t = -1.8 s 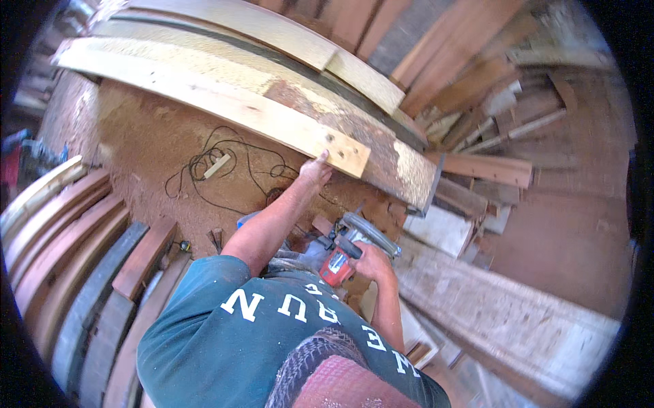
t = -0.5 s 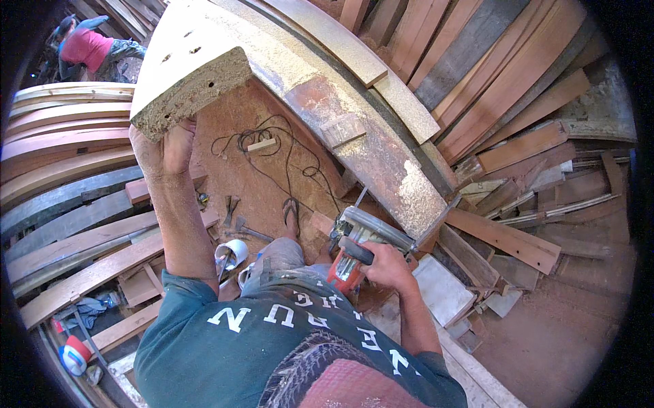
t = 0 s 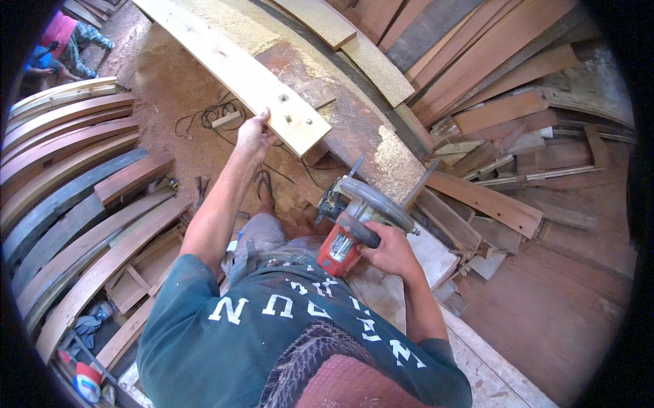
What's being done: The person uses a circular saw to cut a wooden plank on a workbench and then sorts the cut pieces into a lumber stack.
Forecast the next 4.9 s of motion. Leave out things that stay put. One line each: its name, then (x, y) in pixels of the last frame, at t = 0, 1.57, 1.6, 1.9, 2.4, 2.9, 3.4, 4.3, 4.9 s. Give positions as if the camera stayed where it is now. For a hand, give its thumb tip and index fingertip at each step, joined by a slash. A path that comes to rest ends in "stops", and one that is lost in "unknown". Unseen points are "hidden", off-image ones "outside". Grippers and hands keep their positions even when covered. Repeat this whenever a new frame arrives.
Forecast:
red and grey circular saw: (355, 222) (335, 172) (336, 171) (337, 174) (337, 175) (334, 176) (327, 180) (332, 173) (326, 168)
long pale knotty wooden plank: (220, 56) (230, 39) stops
left hand: (265, 110)/(271, 111) (294, 164)/(296, 167) (294, 164)/(296, 167) (274, 115)/(274, 114) (331, 107)/(328, 88) (320, 111)/(319, 95) (314, 104)/(313, 94) (288, 166)/(291, 173) (286, 164)/(285, 169)
right hand: (362, 251)/(360, 231) (340, 192)/(345, 180) (340, 191)/(346, 180) (342, 196)/(347, 185) (341, 201)/(347, 189) (336, 204)/(341, 188) (331, 210)/(335, 191) (340, 198)/(344, 188) (332, 191)/(336, 184)

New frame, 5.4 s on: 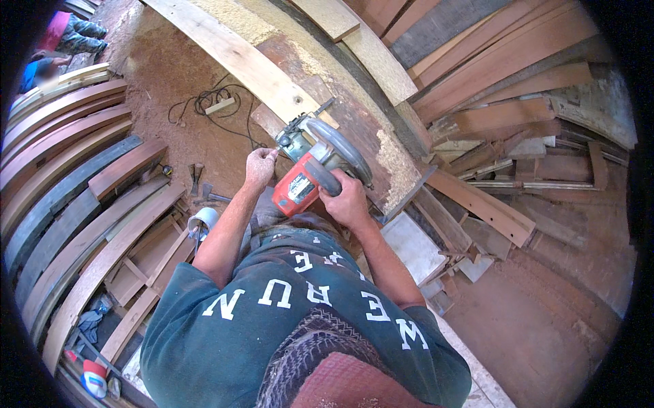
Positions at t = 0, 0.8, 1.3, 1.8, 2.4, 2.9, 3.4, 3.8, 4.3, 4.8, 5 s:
red and grey circular saw: (316, 161) (306, 153) (307, 155) (304, 153) (299, 146) (299, 142) (303, 143) (305, 137) (301, 129) (289, 114) (287, 109)
left hand: (275, 150)/(274, 156) (264, 142)/(265, 146) (263, 144)/(264, 149) (259, 144)/(261, 146) (245, 136)/(246, 138) (247, 130)/(248, 133) (254, 132)/(256, 134) (261, 127)/(263, 130) (258, 118)/(259, 122) (250, 109)/(252, 112) (249, 106)/(250, 110)
right hand: (320, 188)/(323, 175) (309, 178)/(312, 163) (310, 180)/(314, 169) (307, 179)/(309, 166) (292, 177)/(292, 158) (295, 168)/(297, 152) (302, 171)/(302, 152) (308, 166)/(309, 147) (304, 153)/(305, 138) (291, 139)/(294, 126) (289, 134)/(293, 121)

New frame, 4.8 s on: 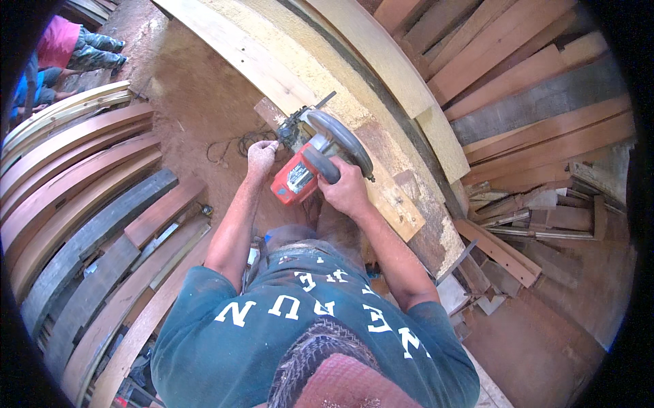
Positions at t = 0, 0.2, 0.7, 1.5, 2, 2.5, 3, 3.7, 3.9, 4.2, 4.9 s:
red and grey circular saw: (318, 152) (316, 147) (323, 155) (309, 139) (294, 125) (283, 116) (265, 98) (260, 91) (258, 92) (265, 102) (260, 96)
long pale knotty wooden plank: (278, 85) (278, 85) (278, 85) (278, 85) (278, 85) (278, 85) (278, 85) (271, 76) (264, 73) (263, 71) (267, 82)
left hand: (276, 141)/(277, 144) (274, 138)/(275, 141) (285, 142)/(284, 147) (271, 134)/(271, 137) (261, 126)/(262, 129) (250, 119)/(251, 122) (239, 106)/(242, 109) (214, 44)/(213, 58) (221, 37)/(220, 49) (226, 41)/(226, 56) (223, 97)/(223, 105)
right hand: (320, 176)/(322, 163) (318, 171)/(321, 158) (327, 176)/(331, 165) (313, 166)/(316, 154) (297, 152)/(300, 139) (285, 140)/(287, 129) (265, 121)/(269, 110) (262, 118)/(265, 108) (262, 120)/(265, 108) (268, 132)/(271, 116) (262, 125)/(265, 111)

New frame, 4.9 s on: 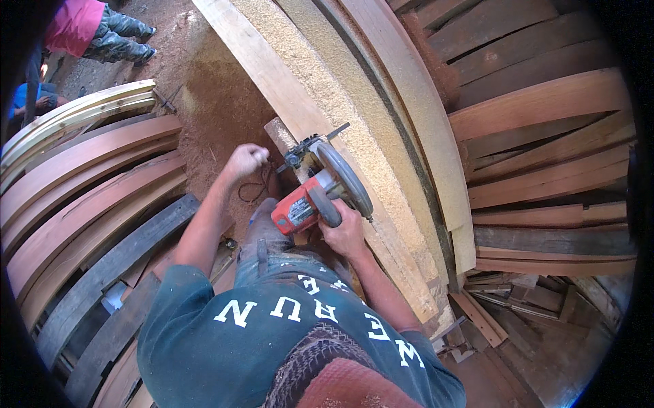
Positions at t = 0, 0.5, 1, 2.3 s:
red and grey circular saw: (320, 188) (318, 183) (303, 163) (287, 180)
left hand: (267, 151)/(265, 156) (275, 165)/(274, 170) (265, 150)/(265, 154) (254, 155)/(255, 159)
right hand: (320, 219)/(323, 205) (316, 211)/(318, 201) (302, 193)/(305, 180) (287, 206)/(289, 194)

